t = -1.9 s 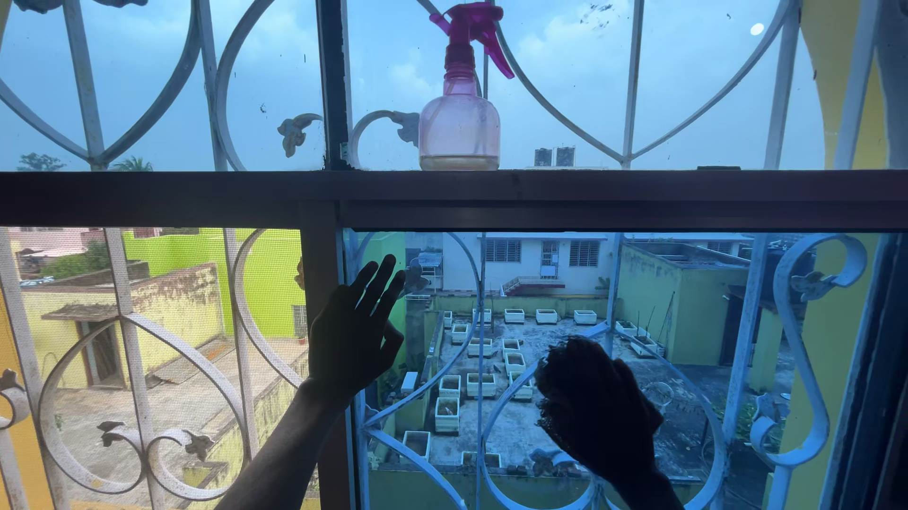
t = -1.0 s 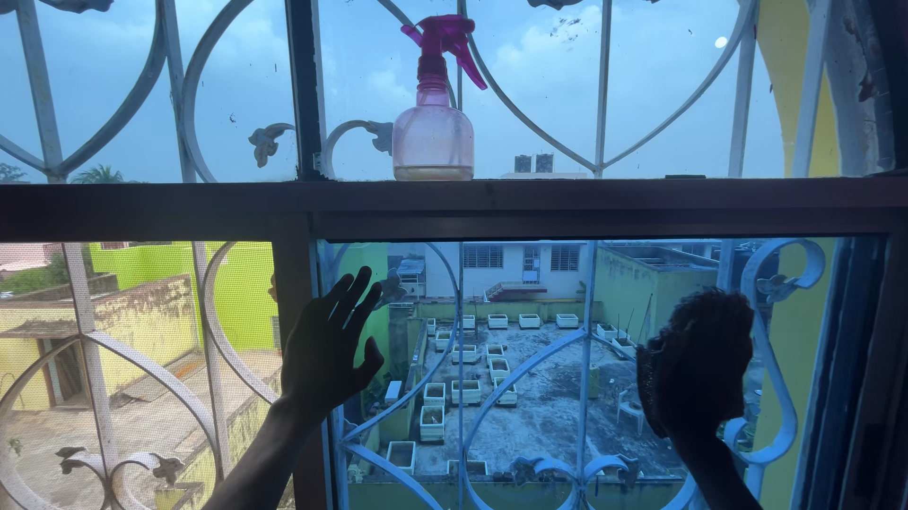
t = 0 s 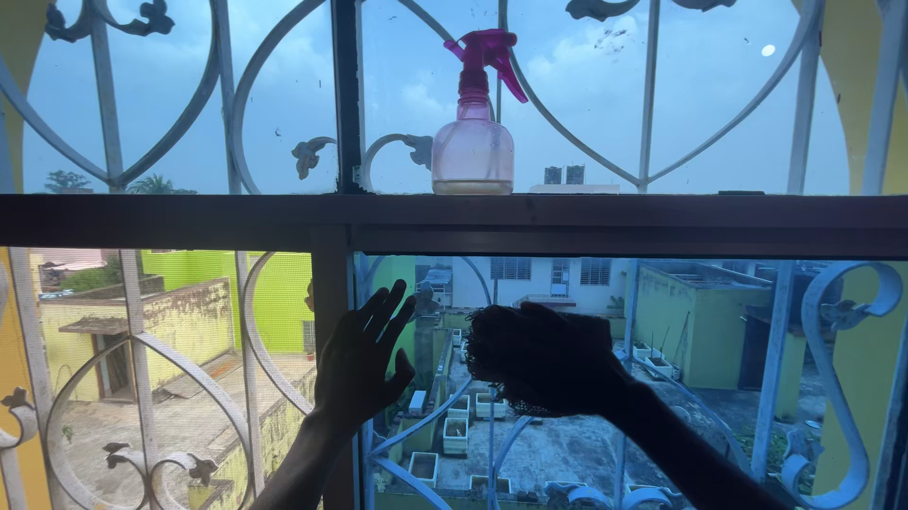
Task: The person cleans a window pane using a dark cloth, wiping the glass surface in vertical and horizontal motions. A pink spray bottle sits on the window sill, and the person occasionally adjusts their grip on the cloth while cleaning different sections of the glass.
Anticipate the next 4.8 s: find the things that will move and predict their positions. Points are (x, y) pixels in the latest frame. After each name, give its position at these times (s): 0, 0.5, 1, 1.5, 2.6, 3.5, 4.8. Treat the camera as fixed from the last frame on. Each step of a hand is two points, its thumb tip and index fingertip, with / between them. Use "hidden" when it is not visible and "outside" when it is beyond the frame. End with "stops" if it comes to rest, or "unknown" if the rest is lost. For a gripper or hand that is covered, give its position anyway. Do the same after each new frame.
dark cloth: (536, 357) (503, 323) (460, 378) (428, 327) (446, 342) (520, 321) (529, 348)
left hand: (397, 351)/(408, 296) (373, 345)/(352, 274) (349, 339)/(327, 269) (348, 336)/(330, 271) (371, 337)/(363, 276) (388, 338)/(397, 279) (388, 334)/(400, 279)
right hand: (502, 380)/(476, 359) (456, 342)/(444, 305) (422, 398)/(404, 359) (378, 341)/(368, 297) (400, 352)/(393, 316) (472, 341)/(474, 292) (490, 363)/(482, 323)

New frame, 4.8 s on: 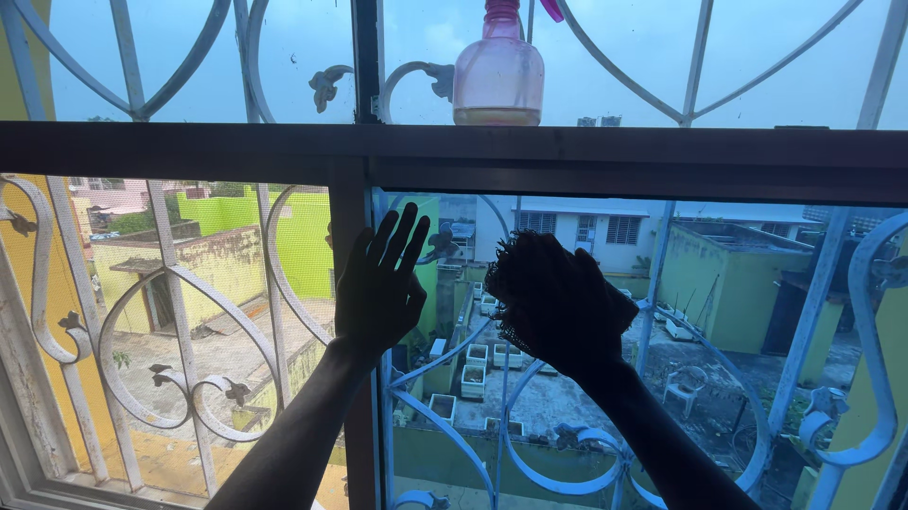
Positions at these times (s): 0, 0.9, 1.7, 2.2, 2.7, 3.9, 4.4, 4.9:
dark cloth: (558, 296) (565, 295) (509, 267) (503, 291) (490, 293) (469, 289) (501, 280) (455, 272)
left hand: (411, 277)/(424, 219) (408, 280)/(420, 221) (462, 349)/(493, 299) (447, 344)/(480, 291) (434, 327)/(465, 286) (521, 295)/(478, 246) (548, 282)/(490, 231) (481, 255)/(445, 213)
right hand: (515, 310)/(509, 268) (518, 307)/(521, 247) (456, 282)/(475, 216) (465, 306)/(466, 238) (620, 175)/(631, 122) (640, 101)/(659, 126) (638, 106)/(652, 117) (639, 95)/(658, 108)

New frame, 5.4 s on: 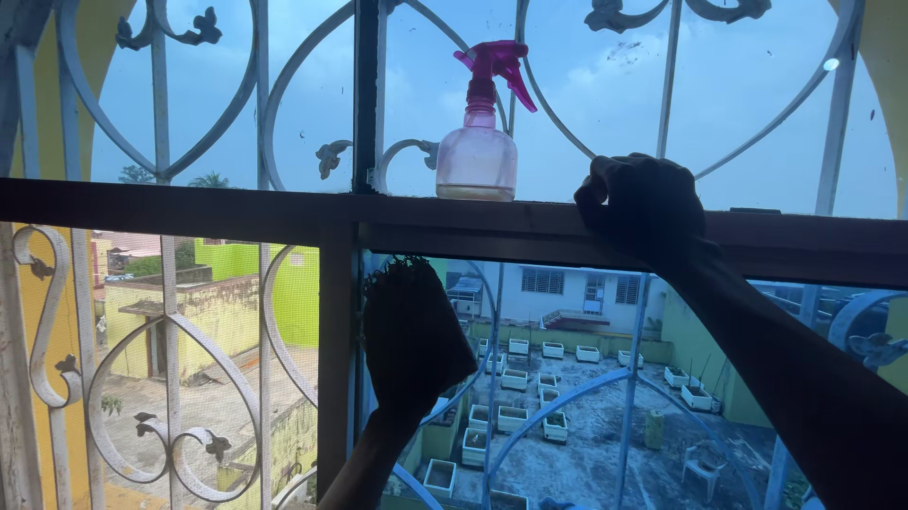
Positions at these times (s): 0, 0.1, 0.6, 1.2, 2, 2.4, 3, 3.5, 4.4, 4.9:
dark cloth: (417, 329) (435, 334) (547, 354) (498, 355) (408, 312) (410, 313) (434, 321) (507, 337) (433, 341) (434, 345)
left hand: (444, 319)/(420, 271) (464, 317)/(434, 268) (585, 371)/(579, 311) (535, 371)/(528, 304) (438, 300)/(415, 248) (437, 295)/(415, 249) (466, 306)/(453, 258) (537, 340)/(548, 282) (465, 337)/(466, 284) (462, 344)/(464, 288)
right hand: (589, 187)/(600, 192) (589, 188)/(604, 195) (588, 187)/(605, 194) (590, 185)/(606, 195) (592, 187)/(607, 199) (593, 185)/(613, 206) (594, 186)/(611, 202) (594, 185)/(613, 203) (590, 224)/(595, 188) (546, 304)/(512, 261)

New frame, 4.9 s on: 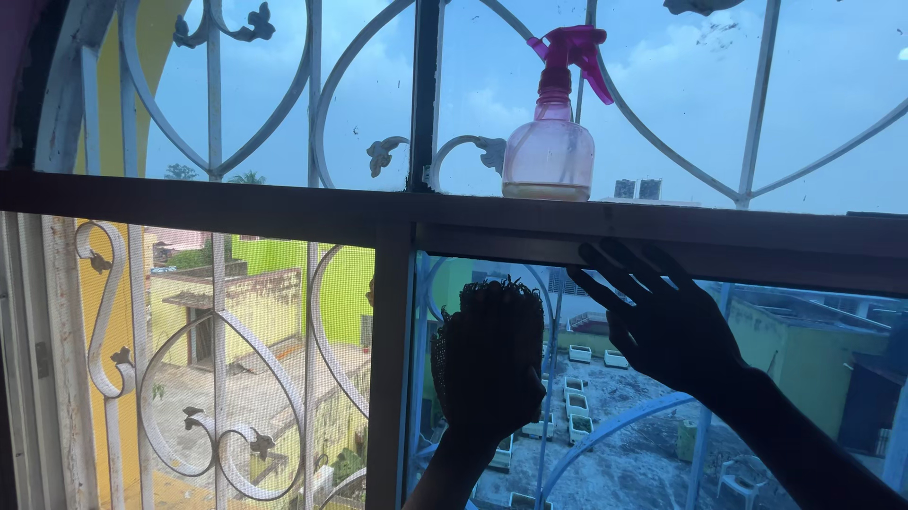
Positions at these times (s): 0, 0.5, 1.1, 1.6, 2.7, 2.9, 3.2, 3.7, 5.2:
dark cloth: (488, 354) (483, 357) (447, 364) (521, 401) (447, 403) (443, 414) (440, 429) (558, 457) (452, 403)
left hand: (517, 353)/(521, 294) (511, 356)/(515, 300) (475, 351)/(464, 306) (552, 395)/(555, 344) (471, 387)/(462, 346) (468, 396)/(456, 359) (468, 420)/(452, 373) (582, 445)/(586, 412) (468, 406)/(459, 351)
right hand: (612, 313)/(576, 266) (572, 330)/(544, 275) (572, 321)/(545, 270) (575, 325)/(544, 273) (575, 320)/(549, 271) (579, 315)/(554, 267) (581, 314)/(554, 267) (581, 313)/(555, 265) (587, 316)/(563, 267)

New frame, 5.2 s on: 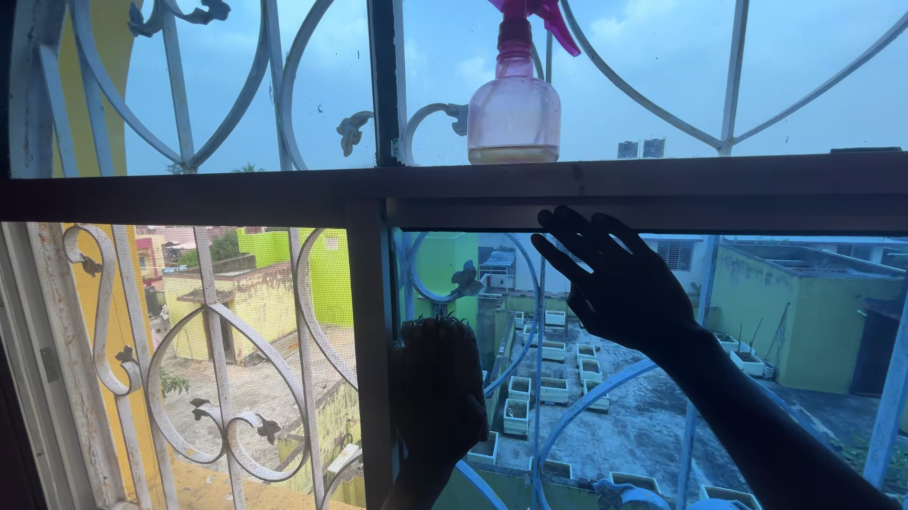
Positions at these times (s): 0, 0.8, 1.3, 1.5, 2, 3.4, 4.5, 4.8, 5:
dark cloth: (438, 382) (465, 417) (451, 432) (451, 433) (445, 327) (441, 357) (438, 489) (446, 445) (443, 364)
left hand: (456, 384)/(442, 330) (497, 417)/(497, 394) (480, 428)/(475, 383) (479, 407)/(458, 373) (471, 320)/(438, 265) (462, 364)/(445, 304) (473, 479)/(459, 447) (479, 436)/(467, 410) (469, 359)/(458, 302)

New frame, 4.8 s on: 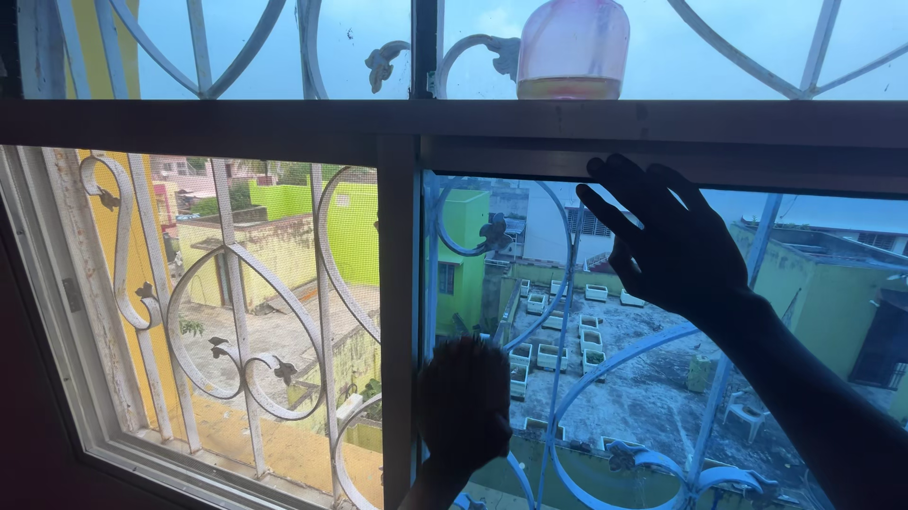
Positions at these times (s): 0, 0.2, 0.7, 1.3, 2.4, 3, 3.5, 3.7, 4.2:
dark cloth: (463, 399) (469, 318) (477, 234) (475, 231) (472, 247) (476, 262) (472, 282) (473, 295) (475, 303)
left hand: (498, 393)/(485, 367) (495, 315)/(491, 254) (503, 219)/(498, 175) (505, 205)/(508, 169) (494, 237)/(501, 176) (496, 260)/(496, 200) (495, 275)/(496, 223) (498, 280)/(498, 238) (491, 300)/(487, 250)

